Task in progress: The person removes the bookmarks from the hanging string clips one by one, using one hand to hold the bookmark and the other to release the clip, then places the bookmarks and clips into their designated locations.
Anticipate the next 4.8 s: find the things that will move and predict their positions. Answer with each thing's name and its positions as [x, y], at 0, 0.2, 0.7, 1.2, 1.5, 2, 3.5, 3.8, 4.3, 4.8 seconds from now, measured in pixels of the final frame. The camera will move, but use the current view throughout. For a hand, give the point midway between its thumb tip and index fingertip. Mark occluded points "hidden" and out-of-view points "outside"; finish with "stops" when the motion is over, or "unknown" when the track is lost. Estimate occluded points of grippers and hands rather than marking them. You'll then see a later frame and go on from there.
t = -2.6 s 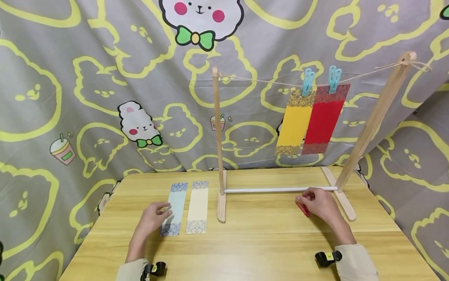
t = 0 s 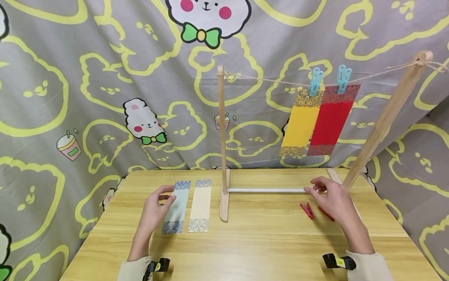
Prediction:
left hand: [174, 193] [174, 192] [174, 191] [174, 190] [174, 189] [176, 187] [197, 181] [202, 179] [211, 175] [219, 173]
right hand: [310, 187] [309, 187] [309, 186] [309, 185] [309, 184] [313, 179] [316, 172] [319, 168] [320, 164] [321, 160]

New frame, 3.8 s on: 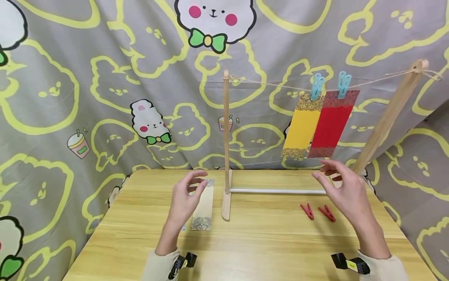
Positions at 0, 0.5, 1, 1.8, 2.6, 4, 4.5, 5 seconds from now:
left hand: [206, 178] [215, 174] [223, 173] [240, 166] [254, 162] [274, 149] [282, 150] [288, 150]
right hand: [320, 169] [320, 165] [322, 161] [331, 158] [338, 155] [337, 145] [337, 137] [335, 131]

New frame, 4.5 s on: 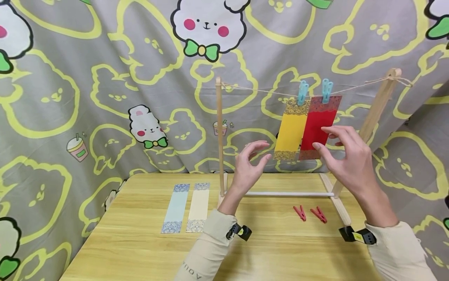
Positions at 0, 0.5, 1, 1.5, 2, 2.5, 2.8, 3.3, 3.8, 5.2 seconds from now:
left hand: [271, 151] [276, 151] [278, 151] [280, 150] [284, 150] [284, 150] [282, 150] [281, 149] [279, 148] [277, 149]
right hand: [321, 139] [319, 133] [315, 129] [311, 125] [314, 118] [311, 107] [310, 99] [309, 87] [302, 81] [304, 84]

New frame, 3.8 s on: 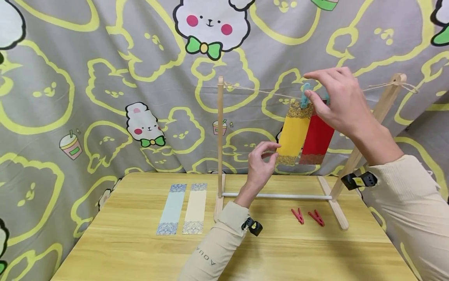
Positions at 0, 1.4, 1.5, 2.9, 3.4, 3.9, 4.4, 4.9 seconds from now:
yellow bookmark with patterned ends: [294, 133] [293, 136] [293, 136] [280, 139] [274, 140] [269, 139] [264, 138] [254, 138]
light blue plastic clip: [305, 95] [307, 98] [307, 98] [312, 83] [317, 78] [319, 84] [321, 92] [316, 100]
left hand: [280, 150] [280, 151] [279, 151] [266, 156] [262, 157] [256, 157] [253, 157] [245, 159]
right hand: [307, 84] [309, 87] [309, 87] [319, 72] [326, 69] [329, 74] [332, 83] [328, 91]

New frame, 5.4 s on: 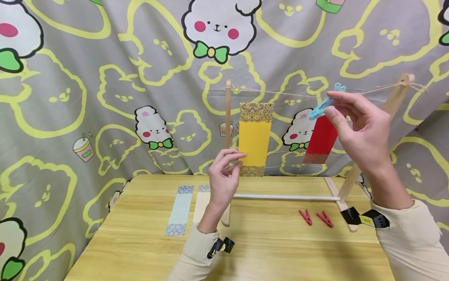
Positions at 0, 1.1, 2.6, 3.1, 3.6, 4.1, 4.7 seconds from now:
yellow bookmark with patterned ends: [254, 140] [241, 145] [213, 156] [203, 159] [195, 161] [192, 162] [183, 163]
light blue plastic clip: [321, 108] [322, 127] [324, 152] [323, 160] [322, 166] [321, 169] [317, 171]
left hand: [244, 159] [231, 163] [203, 174] [194, 177] [187, 180] [183, 180] [174, 180]
right hand: [331, 102] [332, 122] [336, 150] [336, 159] [334, 165] [333, 169] [326, 170]

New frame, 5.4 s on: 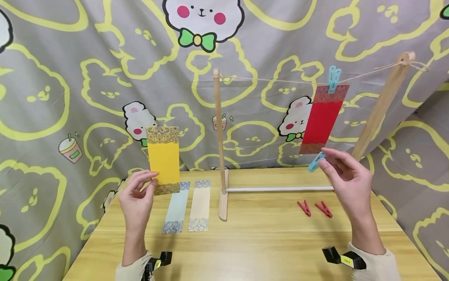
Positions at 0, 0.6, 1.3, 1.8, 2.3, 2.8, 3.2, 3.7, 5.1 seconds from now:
yellow bookmark with patterned ends: [164, 161] [161, 163] [157, 164] [155, 166] [156, 168] [157, 169] [156, 171] [156, 172] [156, 176]
light blue plastic clip: [316, 162] [316, 162] [314, 163] [312, 164] [310, 164] [309, 165] [308, 165] [307, 166] [304, 170]
left hand: [155, 179] [152, 179] [148, 180] [146, 181] [146, 181] [147, 182] [146, 184] [146, 185] [147, 188]
right hand: [325, 159] [325, 160] [322, 160] [320, 161] [318, 161] [316, 162] [315, 162] [313, 163] [308, 166]

